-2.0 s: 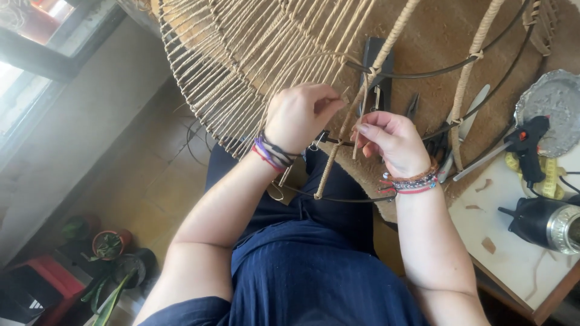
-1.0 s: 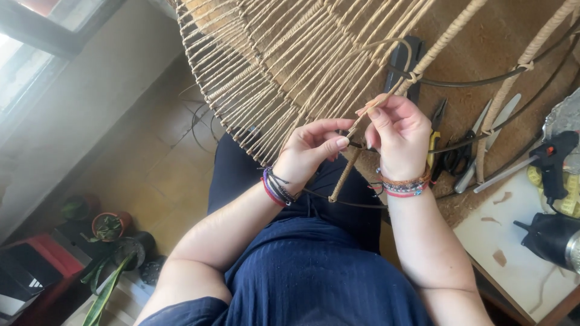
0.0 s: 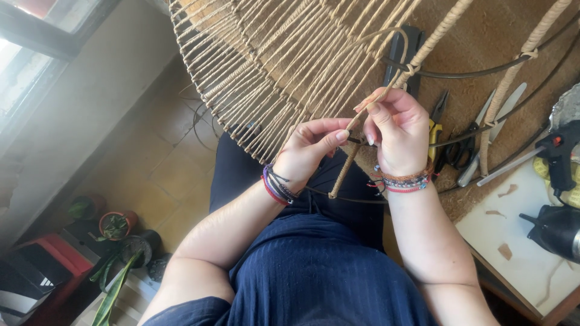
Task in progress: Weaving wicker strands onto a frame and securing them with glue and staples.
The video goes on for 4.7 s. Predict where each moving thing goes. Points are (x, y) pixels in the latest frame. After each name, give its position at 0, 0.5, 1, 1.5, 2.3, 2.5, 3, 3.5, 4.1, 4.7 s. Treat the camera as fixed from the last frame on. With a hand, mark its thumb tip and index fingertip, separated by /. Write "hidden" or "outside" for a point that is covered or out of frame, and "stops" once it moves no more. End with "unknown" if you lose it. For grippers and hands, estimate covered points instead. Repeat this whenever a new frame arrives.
tan wicker strand: (395, 77) (390, 78) (388, 81) (385, 88) (385, 96) (386, 90) (392, 90) (392, 90) (399, 90) (399, 89)
yellow and black pliers: (434, 126) (434, 126) (434, 126) (434, 126) (434, 126) (433, 137) (458, 190) (407, 155) (399, 154) (402, 155)
left hand: (347, 134)/(350, 121) (348, 135)/(348, 124) (351, 135)/(350, 125) (361, 133)/(353, 127) (365, 133)/(358, 129) (363, 131)/(356, 129) (354, 139)/(352, 135) (366, 138)/(358, 135) (365, 135)/(360, 136) (362, 132)/(361, 135)
right hand: (373, 100)/(371, 99) (355, 117)/(354, 118) (352, 114)/(352, 118) (354, 114)/(352, 120) (397, 157)/(444, 140) (410, 171)/(436, 162) (448, 209)/(433, 186) (416, 177)/(404, 146) (403, 164)/(394, 150) (404, 164)/(393, 150)

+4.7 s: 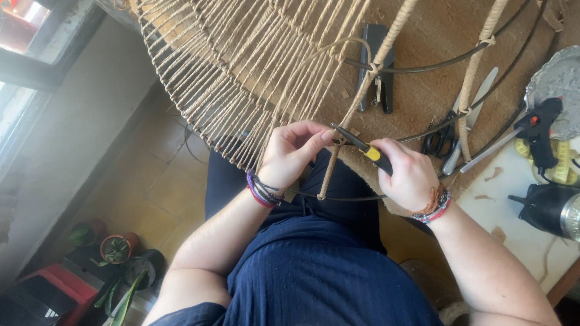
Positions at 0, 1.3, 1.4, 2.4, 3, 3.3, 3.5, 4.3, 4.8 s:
yellow and black pliers: (371, 152) (364, 154) (365, 153) (394, 184) (401, 125) stops
dark gray stapler: (377, 67) (377, 67) (377, 67) (377, 67) (377, 67) (381, 62) (382, 60) (394, 163) (368, 167)
left hand: (331, 133)/(331, 136) (336, 141)/(337, 139) (336, 141)/(337, 139) (333, 137)/(332, 139) (333, 141)/(331, 144) (335, 143)/(333, 142) (331, 141)/(329, 139) (328, 148)/(329, 150) (323, 153)/(325, 159)
right hand: (383, 158)/(370, 145) (375, 167)/(363, 143) (375, 167)/(364, 144) (404, 202)/(406, 181) (431, 144)/(442, 135) (351, 100)/(400, 71) (368, 98)/(388, 81) (376, 184)/(383, 161) (372, 184)/(377, 161)

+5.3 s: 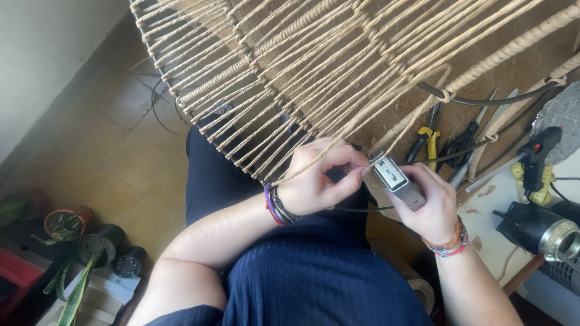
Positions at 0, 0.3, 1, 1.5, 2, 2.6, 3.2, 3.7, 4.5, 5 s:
tan wicker strand: (417, 112) (419, 114) (404, 96) (405, 92) (399, 88) (401, 93) (399, 99) (405, 108) (404, 114) (402, 115)
yellow and black pliers: (429, 134) (429, 134) (429, 134) (429, 134) (429, 134) (427, 130) (421, 199) (408, 201) (413, 205) (409, 202)
dark gray stapler: (398, 182) (394, 184) (446, 131) (425, 50) (426, 75) stops
left hand: (366, 168)/(364, 172) (366, 169)/(366, 171) (354, 160)/(364, 145) (357, 152)/(367, 144) (361, 145)/(369, 136) (367, 151)/(367, 147) (365, 155)/(369, 148) (371, 157)/(374, 154) (383, 161)/(382, 165) (383, 160)/(380, 162)
right hand: (389, 189)/(395, 174) (383, 195)/(392, 174) (432, 154)/(465, 117) (409, 81)/(445, 47) (376, 153)/(411, 139) (391, 151)/(420, 133) (411, 209)/(418, 187) (393, 203)/(391, 177) (396, 210)/(395, 183) (393, 202)/(395, 183)

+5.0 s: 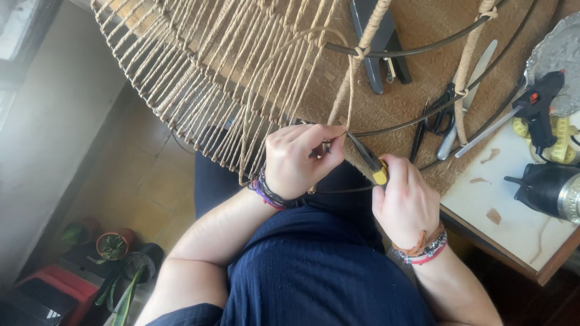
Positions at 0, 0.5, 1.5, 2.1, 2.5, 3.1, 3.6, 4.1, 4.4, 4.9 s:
tan wicker strand: (352, 81) (343, 67) (347, 58) (340, 74) (340, 68) (344, 67) (344, 67) (344, 66) (345, 65) (341, 71)
yellow and black pliers: (379, 172) (366, 164) (373, 182) (378, 128) (361, 127) stops
black tweezers: (419, 136) (419, 136) (419, 136) (419, 126) (419, 122) (420, 198) (331, 162) stops
left hand: (342, 132)/(340, 135) (325, 127)/(331, 120) (317, 128)/(321, 112) (332, 119)/(325, 129) (322, 132)/(325, 117) (320, 139)/(324, 121) (317, 141)/(323, 122) (316, 140)/(322, 122) (317, 139)/(323, 122) (315, 142)/(321, 126)
right hand: (386, 179)/(384, 157) (391, 158)/(383, 124) (388, 184)/(362, 168) (365, 138)/(389, 122) (412, 138)/(425, 121) (416, 192)/(424, 169) (364, 164)/(356, 145) (364, 164)/(358, 145) (364, 163)/(357, 144) (370, 162)/(355, 144)

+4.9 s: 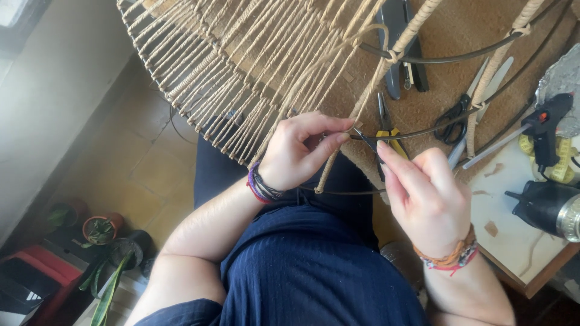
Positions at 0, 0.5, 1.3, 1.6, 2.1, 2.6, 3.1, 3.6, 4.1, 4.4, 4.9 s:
tan wicker strand: (377, 73) (378, 71) (379, 66) (378, 66) (376, 66) (378, 69) (381, 68) (376, 66) (373, 64) (374, 62) (386, 65)
black tweezers: (374, 149) (389, 150) (366, 129) (364, 128) (362, 126) (383, 146) (378, 140) (378, 141) (375, 141) (378, 141) (378, 130)
left hand: (342, 140)/(350, 125) (336, 134)/(348, 120) (335, 130)/(347, 118) (334, 130)/(347, 116) (332, 128)/(344, 114) (340, 126)/(346, 117) (337, 125)/(344, 117) (338, 127)/(342, 119) (335, 126)/(338, 117) (336, 125)/(340, 114) (348, 129)/(350, 118)
right hand: (392, 164)/(381, 145) (387, 158)/(379, 135) (392, 143)/(377, 129) (394, 142)/(376, 126) (389, 145)/(373, 126) (384, 146)/(370, 132) (381, 146)/(373, 131) (378, 144)/(370, 130) (378, 142)/(367, 126) (375, 141)/(365, 126) (392, 144)/(379, 131)

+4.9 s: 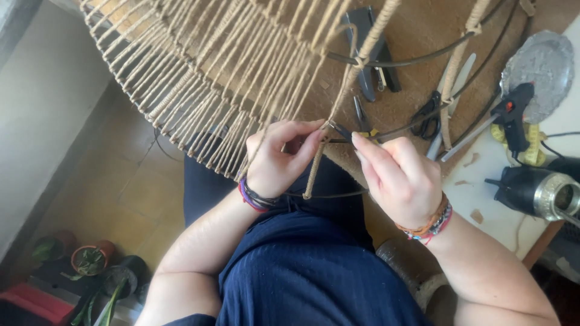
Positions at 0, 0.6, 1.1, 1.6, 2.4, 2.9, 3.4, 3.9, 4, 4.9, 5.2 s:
tan wicker strand: (347, 72) (325, 80) (329, 80) (335, 77) (347, 88) (337, 87) (335, 91) (339, 93) (338, 93) (341, 92) (343, 91)
dark gray stapler: (372, 53) (372, 53) (372, 53) (391, 100) (352, 161) (339, 160) (340, 162) (342, 162) (340, 163) (352, 164) (350, 169)
black tweezers: (347, 135) (413, 140) (402, 132) (392, 125) stops
left hand: (320, 136)/(320, 125) (313, 129)/(313, 135) (309, 133)/(309, 135) (301, 141)/(304, 139) (308, 154)/(311, 150) (303, 155)/(305, 151) (303, 159)/(303, 157) (305, 159)/(306, 157) (304, 159)/(307, 156) (308, 154)/(312, 149) (309, 154)/(313, 149)
right hand: (363, 146)/(349, 135) (414, 153)/(416, 138) (369, 98)/(384, 75) (404, 124)/(421, 118) (365, 181)/(365, 153) (362, 185)/(360, 149) (363, 186)/(363, 149) (366, 172)/(369, 160) (360, 180)/(364, 154) (367, 196)/(367, 163) (366, 194)/(375, 155)

